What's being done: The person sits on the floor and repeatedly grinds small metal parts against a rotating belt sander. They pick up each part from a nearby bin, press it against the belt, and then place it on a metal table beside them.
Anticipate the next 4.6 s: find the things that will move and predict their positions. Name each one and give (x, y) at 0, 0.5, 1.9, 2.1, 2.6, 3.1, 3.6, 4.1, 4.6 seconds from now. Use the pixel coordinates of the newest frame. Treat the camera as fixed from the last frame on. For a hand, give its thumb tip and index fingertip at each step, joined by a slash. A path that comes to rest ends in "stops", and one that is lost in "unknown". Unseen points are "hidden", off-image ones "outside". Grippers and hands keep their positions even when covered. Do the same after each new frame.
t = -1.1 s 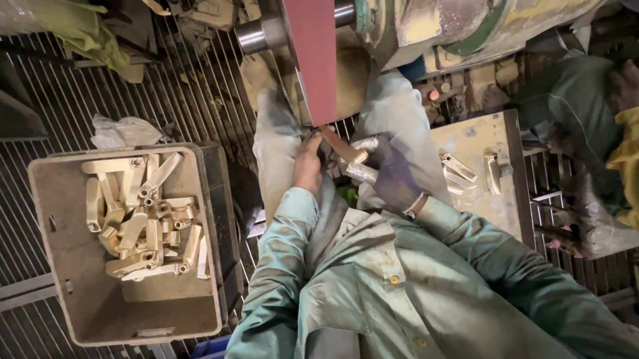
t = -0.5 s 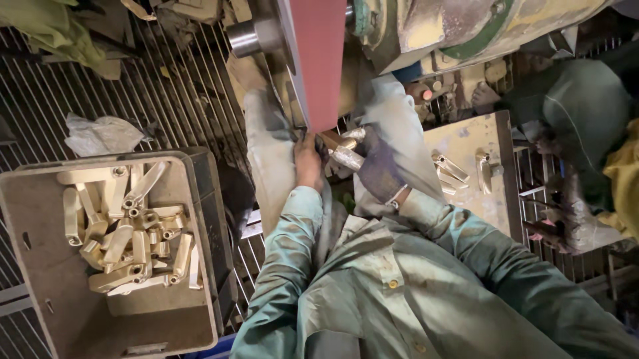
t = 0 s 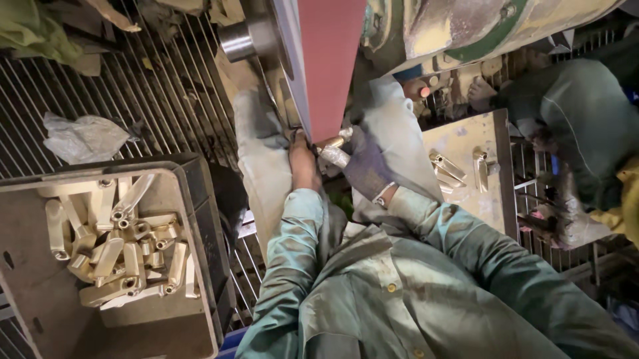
brass lever handle: (326, 143) hidden (409, 214) (415, 196) (419, 175) (420, 176) (392, 205) (366, 218) (357, 208)
left hand: (299, 129)/(310, 125) (291, 125)/(306, 117) (376, 209)/(375, 186) (381, 189)/(380, 170) (390, 165)/(390, 148) (394, 169)/(395, 152) (356, 189)/(359, 181) (332, 199)/(333, 194) (317, 179)/(329, 167)
right hand: (324, 151)/(333, 140) (312, 136)/(320, 122) (435, 237)/(431, 206) (442, 218)/(439, 189) (445, 194)/(440, 170) (446, 197)/(439, 170) (420, 241)/(419, 210) (389, 253)/(382, 212) (386, 215)/(359, 232)

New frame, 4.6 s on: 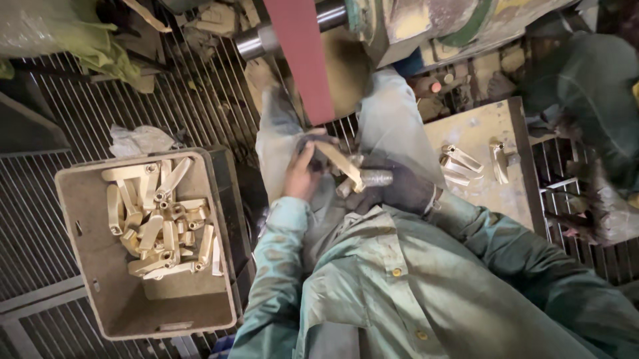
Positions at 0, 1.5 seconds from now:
brass lever handle: (339, 162) (319, 130)
left hand: (308, 141)/(319, 133) (303, 105)/(321, 111)
right hand: (359, 160)/(334, 174) (309, 143)/(309, 132)

